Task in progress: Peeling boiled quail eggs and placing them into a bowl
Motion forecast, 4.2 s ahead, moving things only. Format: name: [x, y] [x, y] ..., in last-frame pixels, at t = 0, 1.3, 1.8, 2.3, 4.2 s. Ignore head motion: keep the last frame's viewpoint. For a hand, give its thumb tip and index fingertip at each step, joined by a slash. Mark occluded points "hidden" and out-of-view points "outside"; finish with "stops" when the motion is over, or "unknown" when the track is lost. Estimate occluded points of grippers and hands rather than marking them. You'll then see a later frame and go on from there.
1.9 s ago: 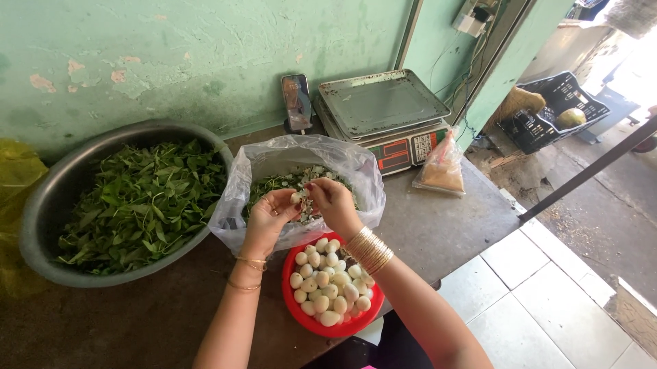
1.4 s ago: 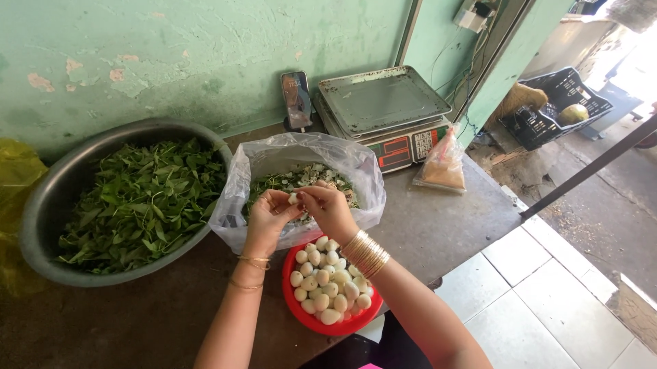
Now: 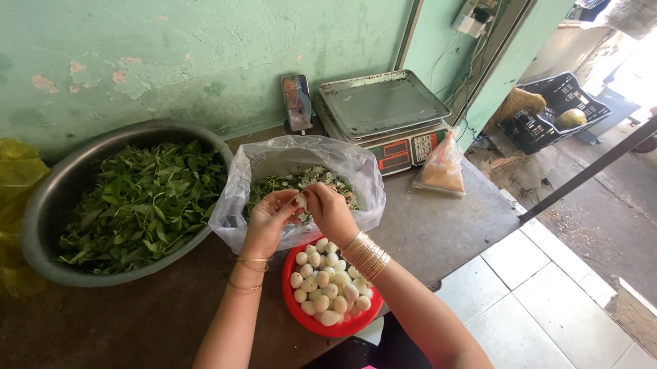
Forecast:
left hand: [298, 201]/[297, 192] [290, 202]/[287, 191] [289, 198]/[289, 192] [328, 262]/[328, 253] [289, 214]/[299, 211]
right hand: [309, 192]/[304, 191] [318, 186]/[312, 188] [301, 201]/[300, 198] [339, 214]/[332, 205] [411, 260]/[418, 259]

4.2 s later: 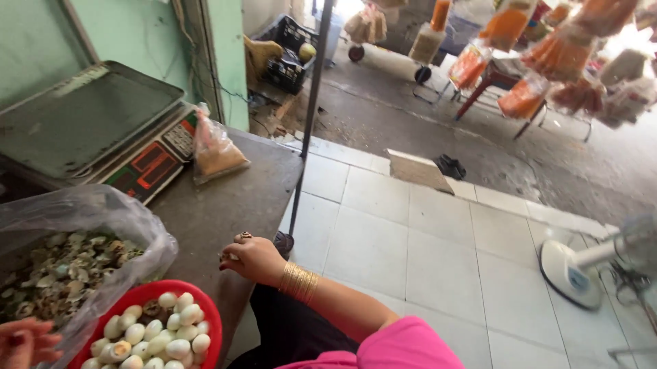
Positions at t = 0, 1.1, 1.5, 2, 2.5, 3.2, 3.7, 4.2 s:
quail egg: hidden [3, 325] [17, 322] outside outside outside outside outside
left hand: [24, 332]/[44, 314] [18, 330]/outside [25, 334]/outside [18, 334]/outside [10, 334]/outside [18, 338]/outside [24, 336]/outside outside
right hand: [218, 264]/[225, 257] [12, 324]/outside [24, 304]/[16, 301] [5, 320]/outside [17, 298]/outside [3, 323]/outside [22, 284]/[23, 284] outside

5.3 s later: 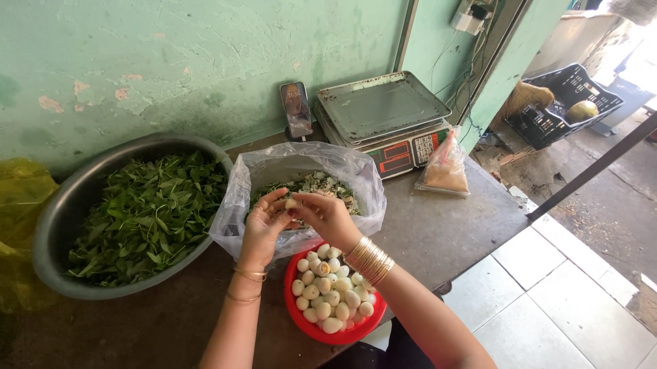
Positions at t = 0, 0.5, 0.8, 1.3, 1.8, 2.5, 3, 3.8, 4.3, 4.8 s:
quail egg: hidden hidden hidden hidden hidden hidden hidden [320, 221] [305, 213] [311, 214]
left hand: [293, 211]/[286, 190] [296, 213]/[293, 194] [295, 212]/[295, 198] [292, 209]/[290, 193] [291, 210]/[287, 196] [343, 271]/[343, 261] [322, 241]/[329, 233] [317, 226]/[318, 215] [312, 225]/[306, 205] [314, 228]/[308, 201]
right hand: [296, 207]/[290, 195] [312, 200]/[303, 200] [317, 196]/[307, 199] [307, 203]/[300, 199] [310, 199]/[302, 194] [349, 244]/[353, 244] [351, 262]/[353, 256] [322, 218]/[318, 213] [311, 213]/[307, 208] [318, 204]/[314, 202]

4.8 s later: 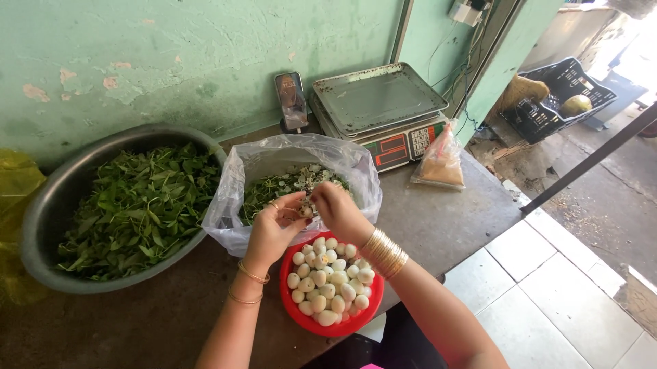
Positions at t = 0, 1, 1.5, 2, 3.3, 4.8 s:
quail egg: [307, 208] [300, 204] [287, 200] [292, 205] [292, 204] hidden
left hand: [310, 222]/[304, 195] [302, 213]/[298, 195] [281, 200]/[284, 195] [286, 204]/[290, 196] [287, 204]/[290, 196] [280, 269]/[282, 260]
right hand: [314, 198]/[310, 195] [314, 188]/[310, 185] [290, 204]/[286, 191] [307, 190]/[300, 188] [298, 197]/[294, 196] [389, 248]/[381, 238]

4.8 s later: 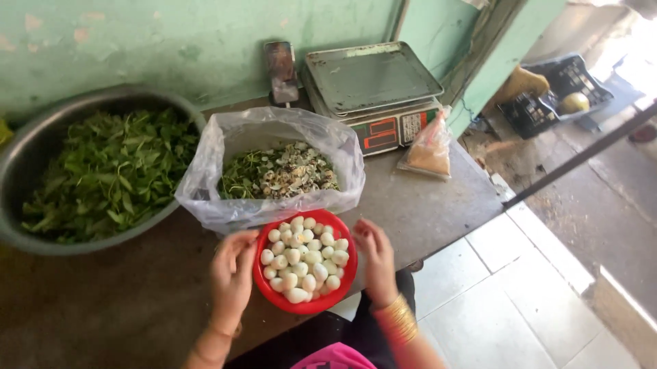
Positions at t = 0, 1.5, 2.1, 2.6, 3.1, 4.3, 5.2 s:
left hand: [252, 245]/[255, 237] [285, 240]/[299, 230] [284, 270]/[279, 244] [283, 253]/[279, 235] [284, 273]/[280, 240] [280, 249]/[280, 247] [298, 249]/[291, 233]
right hand: [367, 232]/[360, 222] [350, 262]/[349, 238] [315, 251]/[308, 234] [314, 252]/[307, 237] [314, 252]/[310, 232] [313, 253]/[311, 234] [309, 243]/[304, 224]

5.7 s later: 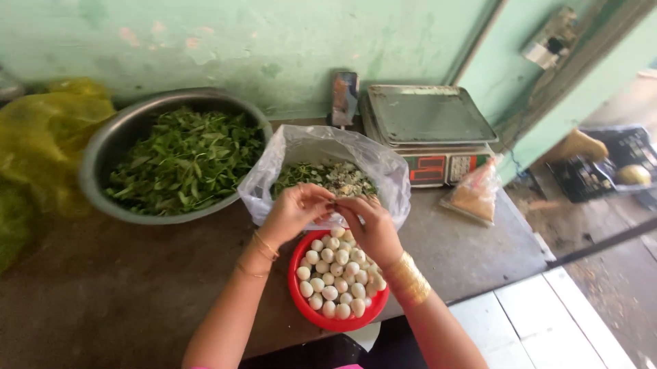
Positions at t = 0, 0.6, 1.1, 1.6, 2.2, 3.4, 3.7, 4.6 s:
red plastic bowl of eggs: [339, 279] [339, 279] [339, 279] [344, 279] [427, 267] [428, 260] stops
clear plastic bag of shells and stems: [324, 178] [324, 178] [324, 178] [324, 178] [325, 186] [316, 238] stops
quail egg: [334, 206] [324, 200] [312, 194] [310, 271] [325, 223] [323, 288] stops
left hand: [332, 205]/[333, 196] [328, 207]/[326, 193] [315, 202]/[309, 189] [305, 271]/[305, 263] [329, 228]/[327, 221] [328, 299]/[322, 284] [329, 302]/[320, 288] [323, 298]/[315, 276]
right hand: [338, 208]/[333, 201] [330, 192]/[327, 191] [360, 201]/[357, 200] [392, 270]/[383, 262] [481, 268]/[466, 260] [334, 290]/[332, 284] [335, 287]/[332, 285] [334, 275]/[338, 283]

